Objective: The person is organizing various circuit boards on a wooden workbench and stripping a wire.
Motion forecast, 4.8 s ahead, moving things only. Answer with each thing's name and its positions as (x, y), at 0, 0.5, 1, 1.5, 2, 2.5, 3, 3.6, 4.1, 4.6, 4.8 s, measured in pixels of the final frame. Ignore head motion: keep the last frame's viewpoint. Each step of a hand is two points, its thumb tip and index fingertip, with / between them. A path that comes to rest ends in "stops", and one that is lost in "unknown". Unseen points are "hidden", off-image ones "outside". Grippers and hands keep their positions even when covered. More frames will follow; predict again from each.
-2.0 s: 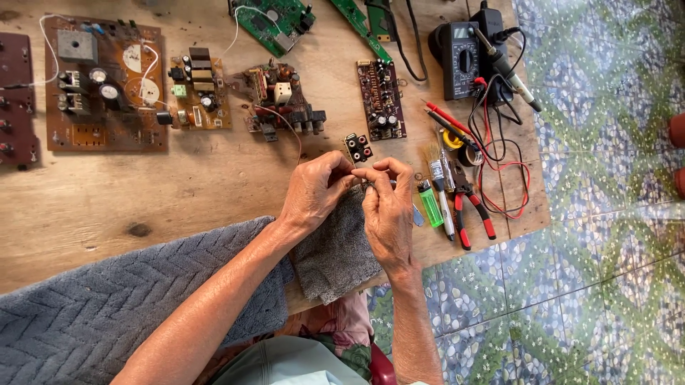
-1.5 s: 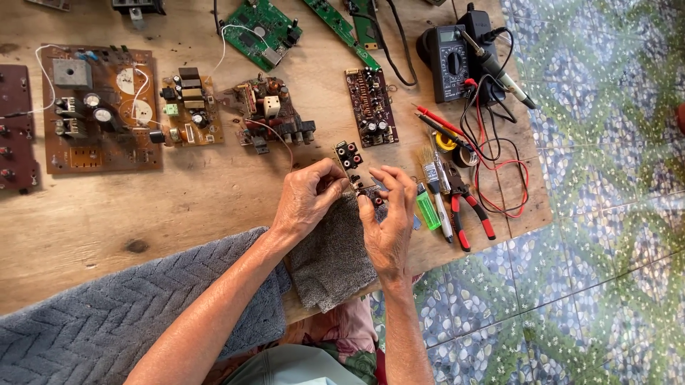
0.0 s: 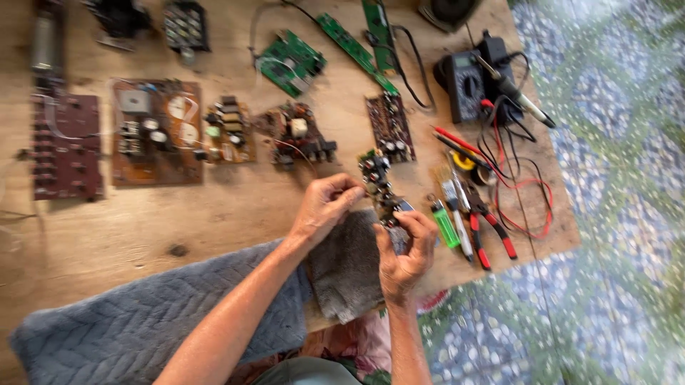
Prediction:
narrow circuit board with RCA jacks: (382, 187) (377, 200) (380, 191) (385, 195) (385, 196) (388, 201) (392, 184) stops
thin pinkish-brown wire: (312, 168) (310, 180) (308, 168) (315, 170) (317, 172) (320, 168) (324, 164) (328, 174) (324, 171) stops
left hand: (361, 191)/(363, 194) (359, 194)/(357, 196) (365, 190)/(351, 196) (370, 196)/(364, 200) (370, 199)/(366, 201) (373, 200)/(370, 201) (380, 192)/(379, 186) (379, 193)/(379, 193) stops
right hand: (378, 223)/(399, 215) (376, 235)/(397, 224) (380, 227)/(400, 215) (382, 228)/(402, 215) (383, 228)/(402, 217) (388, 228)/(406, 218) (393, 214)/(413, 206) stops

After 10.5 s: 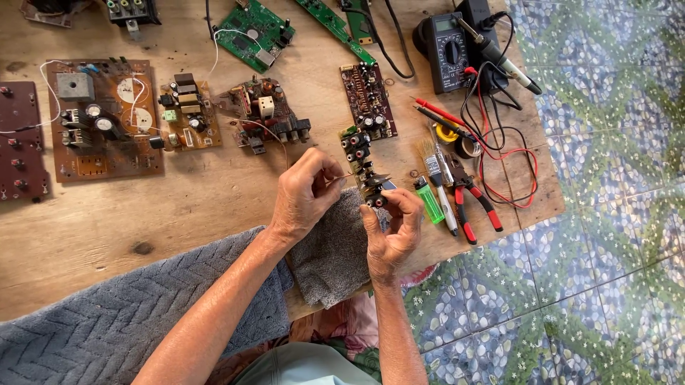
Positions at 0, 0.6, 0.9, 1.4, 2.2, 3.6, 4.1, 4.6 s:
thin pinkish-brown wire: (285, 150) (284, 149) (291, 144) (291, 144) (290, 146) (290, 145) (285, 145) (296, 142)

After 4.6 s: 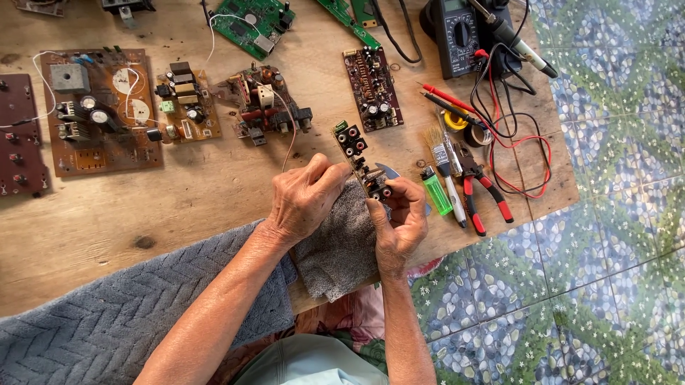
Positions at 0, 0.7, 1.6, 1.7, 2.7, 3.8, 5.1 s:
narrow circuit board with RCA jacks: (361, 160) (358, 160) (371, 130) (360, 109) (311, 67) (316, 60) (302, 69)
thin pinkish-brown wire: (294, 132) (294, 133) (288, 132) (279, 127) (295, 86) (275, 82) (248, 99)
left hand: (343, 170)/(345, 174) (347, 171)/(345, 172) (337, 161)/(338, 146) (330, 159)/(336, 150) (290, 143)/(303, 120) (296, 137)/(261, 94) (317, 142)/(302, 110)
right hand: (369, 195)/(390, 184) (366, 196)/(389, 184) (370, 168)/(395, 156) (362, 149)/(385, 134) (312, 97)/(326, 80) (316, 95)/(332, 82) (316, 94)/(323, 86)

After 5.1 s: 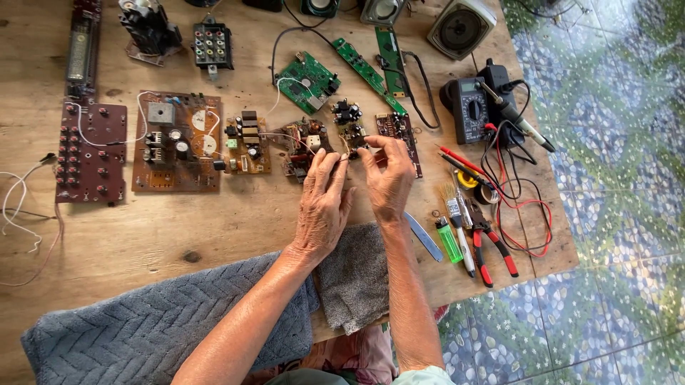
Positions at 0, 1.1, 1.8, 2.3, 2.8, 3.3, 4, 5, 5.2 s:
thin pinkish-brown wire: (305, 145) hidden hidden (301, 114) (324, 165) (326, 172) (350, 191) stops
left hand: (355, 185)/(348, 159) (348, 199)/(348, 177) (342, 194)/(346, 166) (321, 178)/(322, 165) (327, 170)/(324, 153) (330, 170)/(331, 168) (346, 186)/(349, 185) (344, 193)/(349, 191) (342, 190)/(348, 189)
right hand: (358, 147)/(365, 141) (279, 134)/(285, 131) (281, 117)/(282, 121) (303, 107)/(304, 109) (319, 150)/(320, 147) (365, 139)/(365, 139) (380, 144)/(379, 142) (372, 142)/(367, 138) (372, 142)/(368, 138)

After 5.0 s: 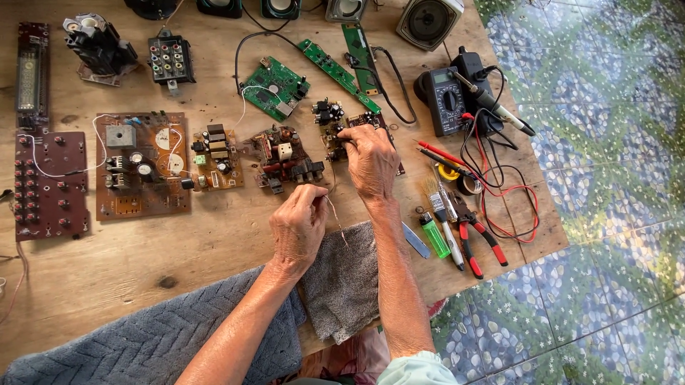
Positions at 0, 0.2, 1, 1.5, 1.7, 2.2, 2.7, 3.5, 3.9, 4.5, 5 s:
thin pinkish-brown wire: (329, 199) (326, 200) (329, 198) (327, 189) (324, 186) (326, 195) (327, 195) (339, 202) (345, 204) (337, 196) (340, 199)
left hand: (321, 198)/(325, 196) (318, 197)/(323, 195) (324, 196)/(321, 200) (321, 192)/(316, 199) (321, 192)/(315, 199) (323, 190)/(320, 194) (321, 190)/(321, 193) (337, 199)/(338, 195) (342, 202)/(341, 200) (333, 195)/(333, 196) (333, 196)/(334, 199)
right hand: (345, 143)/(339, 139) (345, 143)/(341, 139) (347, 145)/(340, 137) (344, 142)/(340, 133) (333, 150)/(331, 142) (327, 166)/(325, 155) (332, 164)/(330, 156) (336, 167)/(329, 156) (335, 167)/(329, 156) (362, 154)/(357, 142) (374, 228)/(385, 220)

